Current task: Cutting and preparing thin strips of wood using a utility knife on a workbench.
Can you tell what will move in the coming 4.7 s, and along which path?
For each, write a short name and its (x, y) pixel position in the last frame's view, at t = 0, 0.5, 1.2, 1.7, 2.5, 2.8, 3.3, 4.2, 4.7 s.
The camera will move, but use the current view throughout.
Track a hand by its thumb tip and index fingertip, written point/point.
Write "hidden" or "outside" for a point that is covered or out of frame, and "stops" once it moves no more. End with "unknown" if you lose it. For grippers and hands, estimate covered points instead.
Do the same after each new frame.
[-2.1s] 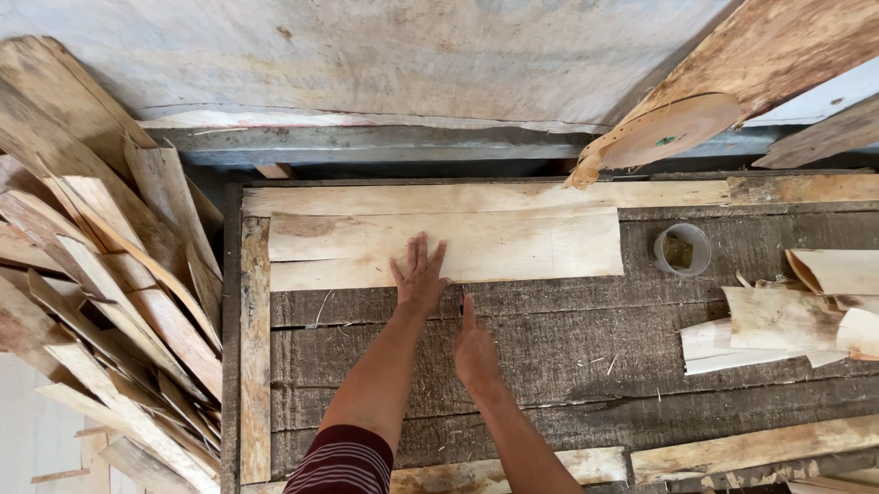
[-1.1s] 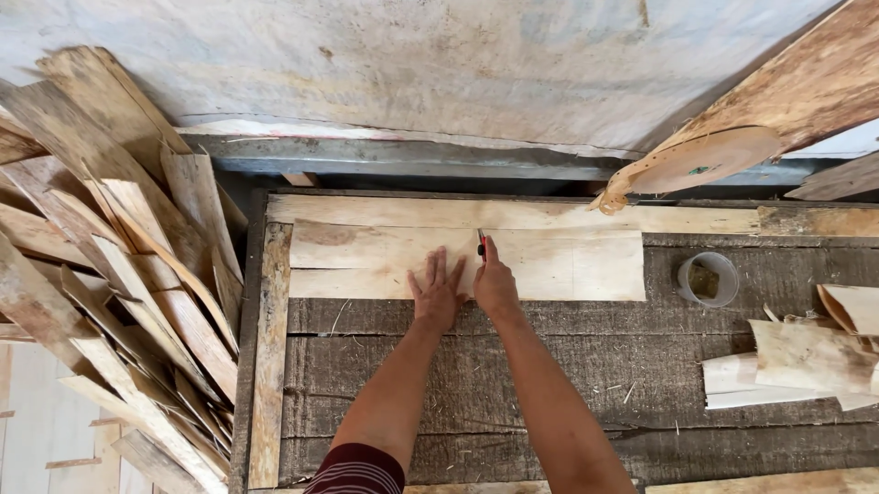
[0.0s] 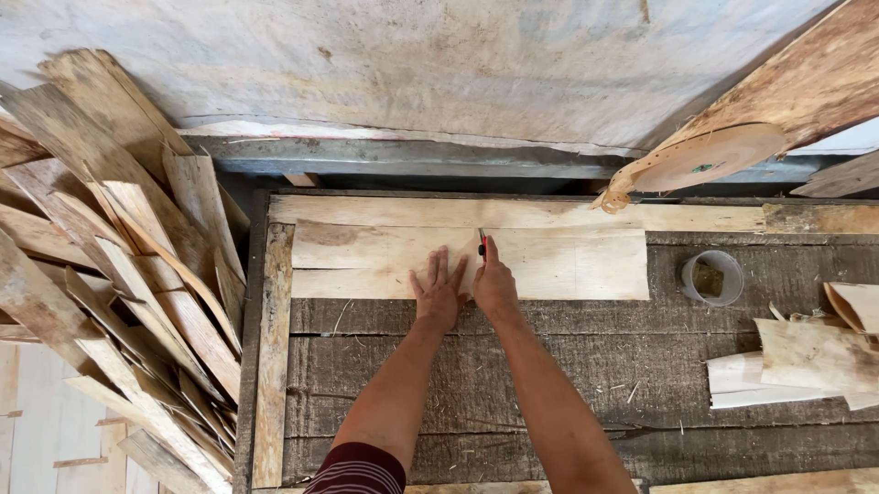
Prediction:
red utility knife: (483, 247) (481, 248) (481, 265) (482, 287) (482, 322) (486, 334) (491, 262) (485, 251) (486, 248)
right hand: (482, 265)/(494, 234) (483, 266)/(493, 236) (481, 285)/(491, 251) (485, 308)/(494, 277) (483, 340)/(494, 306) (483, 362)/(498, 325) (492, 281)/(501, 251) (485, 268)/(495, 238) (483, 265)/(495, 238)

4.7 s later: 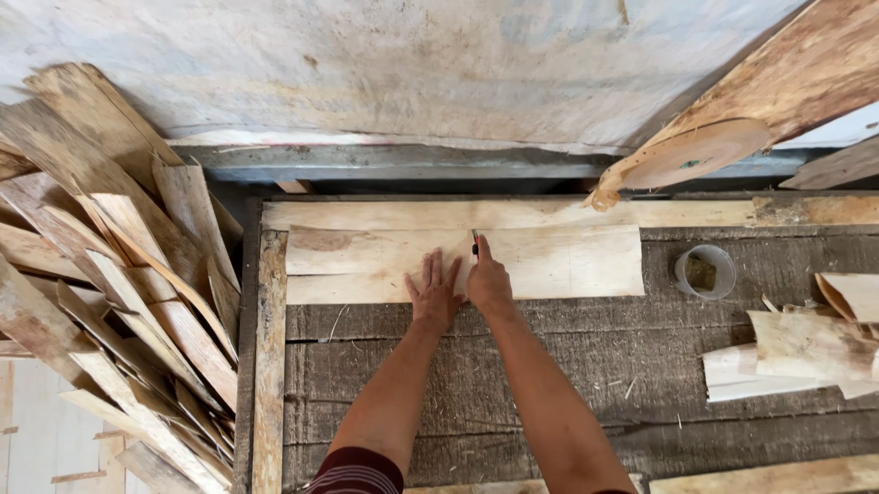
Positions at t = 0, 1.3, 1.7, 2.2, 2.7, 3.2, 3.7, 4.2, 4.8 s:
red utility knife: (477, 247) (607, 253) (637, 250) (636, 263) (631, 266) (628, 266) (638, 254) (631, 255) (656, 266)
left hand: (462, 297)/(457, 256) (464, 298)/(456, 256) (518, 295)/(508, 259) (524, 295)/(520, 265) (529, 293)/(521, 260) (526, 292)/(519, 261) (524, 296)/(521, 263) (527, 294)/(518, 262) (537, 306)/(530, 268)
right hand: (475, 264)/(486, 236) (591, 261)/(607, 263) (618, 262)/(633, 266) (611, 274)/(640, 268) (608, 281)/(636, 270) (606, 280)/(634, 269) (621, 265)/(631, 259) (614, 266)/(637, 250) (636, 275)/(646, 272)

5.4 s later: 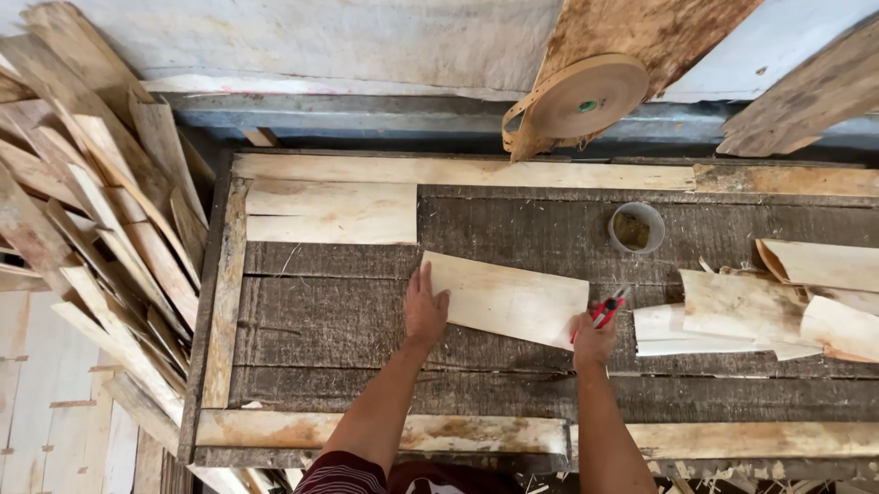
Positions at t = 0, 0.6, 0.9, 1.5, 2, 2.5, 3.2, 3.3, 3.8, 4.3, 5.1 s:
red utility knife: (604, 312) (477, 296) (455, 284) (445, 273) (429, 267) (432, 267) (432, 267) (433, 267) (432, 266) (430, 267) (321, 276)
short wide pale veneer piece: (503, 301) (368, 300) (343, 291) (336, 280) (330, 278) (331, 278) (331, 280) (332, 279) (333, 279) (330, 279) (316, 273)
left hand: (447, 293)/(425, 262) (349, 321)/(333, 288) (326, 313)/(311, 279) (325, 302)/(311, 268) (325, 304)/(312, 269) (325, 304)/(312, 269) (326, 304)/(316, 270) (327, 304)/(316, 270) (328, 304)/(317, 270) (327, 305)/(317, 271) (322, 301)/(310, 267)
right hand: (586, 313)/(598, 306) (463, 301)/(467, 293) (442, 291)/(447, 284) (432, 281)/(436, 275) (424, 276)/(429, 270) (424, 279)/(430, 272) (425, 279)/(429, 276) (425, 279)/(428, 277) (425, 278)/(428, 275) (423, 278)/(426, 275) (337, 291)/(336, 266)

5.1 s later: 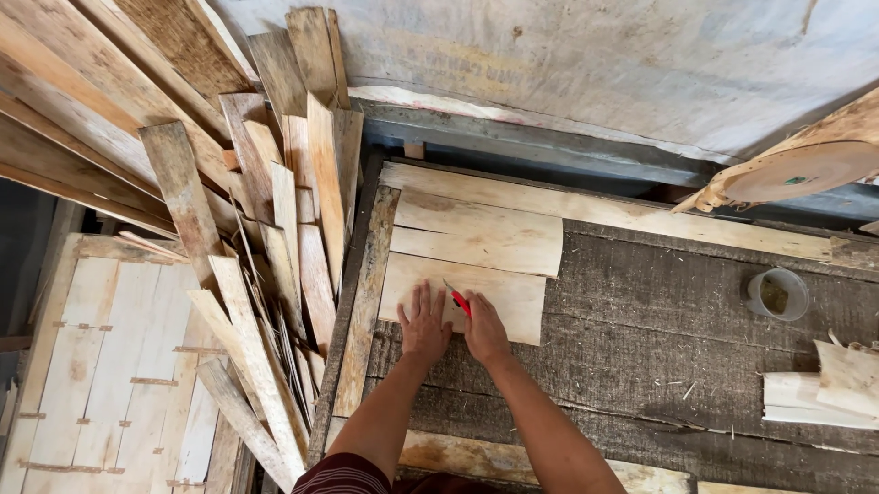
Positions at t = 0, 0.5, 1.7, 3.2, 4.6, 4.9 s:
red utility knife: (460, 301) (473, 293) (496, 305) stops
left hand: (449, 324)/(440, 288) (451, 320)/(438, 287) (455, 326)/(440, 288) (644, 404)/(639, 367) (669, 423)/(653, 365) (693, 405)/(675, 364)
right hand: (468, 316)/(469, 291) (471, 300)/(475, 296) (529, 347)/(549, 324) (696, 410)/(699, 394) (719, 431)/(736, 404) (746, 434)/(745, 418)

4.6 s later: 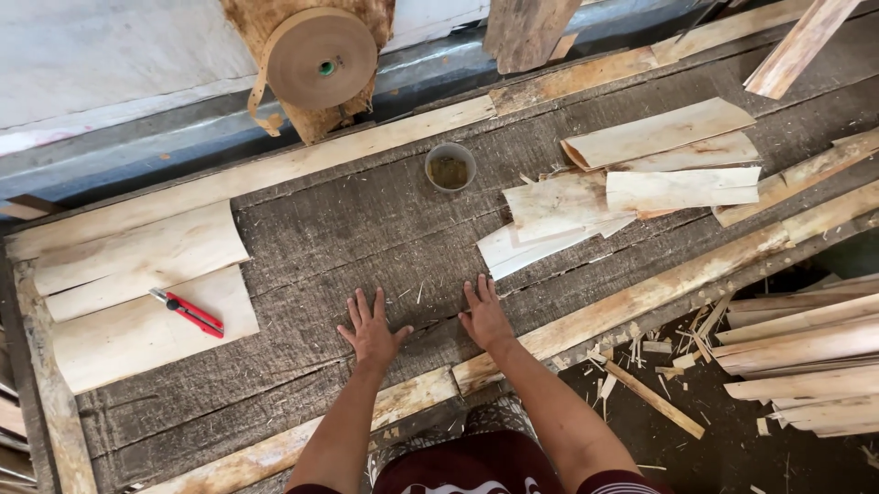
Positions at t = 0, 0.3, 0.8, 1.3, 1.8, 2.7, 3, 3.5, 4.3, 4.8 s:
long pale veneer strip: (659, 133) (659, 133) (659, 133) (659, 133) (562, 184) (444, 272) (449, 273) (484, 278) (444, 279) (424, 293)
long reddish veneer strip: hidden hidden hidden hidden (584, 183) hidden hidden (430, 304) (471, 279) (471, 279)
left hand: (411, 331)/(377, 289) (424, 304)/(395, 278) (532, 232)/(522, 218) (543, 224)/(534, 217) (520, 222)/(515, 222) (355, 339)/(346, 340) (369, 339)/(349, 316) (385, 321)/(382, 323) (418, 295)/(428, 297) (402, 312)/(376, 312)
right hand: (461, 312)/(467, 281) (474, 304)/(476, 289) (578, 204)/(588, 185) (592, 173)/(594, 164) (554, 244)/(540, 242) (462, 291)/(466, 299) (459, 292)/(466, 297) (494, 297)/(494, 297) (456, 323)/(472, 255) (446, 336)/(433, 274)

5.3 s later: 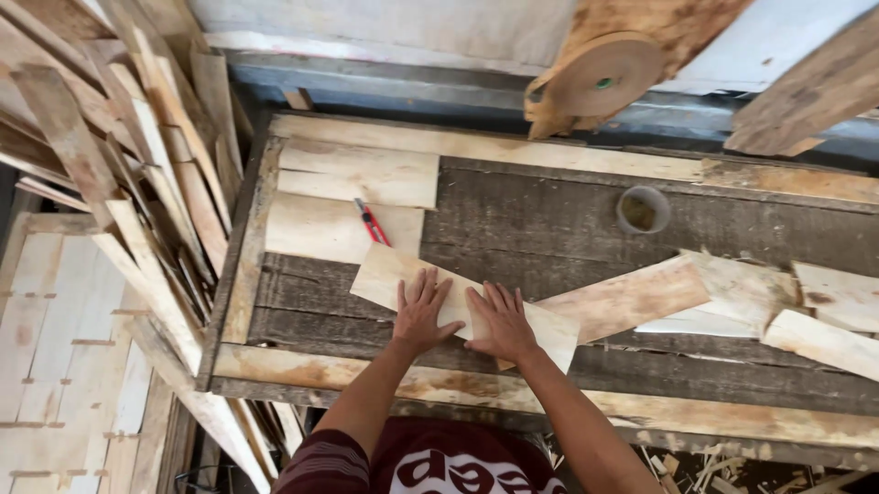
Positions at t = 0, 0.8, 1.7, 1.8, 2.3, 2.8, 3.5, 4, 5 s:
long pale veneer strip: (464, 309) (365, 295) (360, 292) (359, 292) (360, 288) stops
left hand: (463, 326)/(448, 278) (350, 329)/(347, 266) (347, 325)/(345, 265) (347, 325)/(344, 265) (346, 320)/(342, 264) (346, 320)/(342, 264) (346, 318)/(342, 264) (347, 318)/(343, 263) (347, 308)/(344, 263)
right hand: (469, 349)/(471, 291) (369, 333)/(363, 276) (366, 326)/(359, 275) (365, 326)/(358, 275) (364, 326)/(360, 275) (365, 323)/(363, 276) (367, 320)/(366, 275) (370, 320)/(370, 276) (378, 316)/(378, 278)

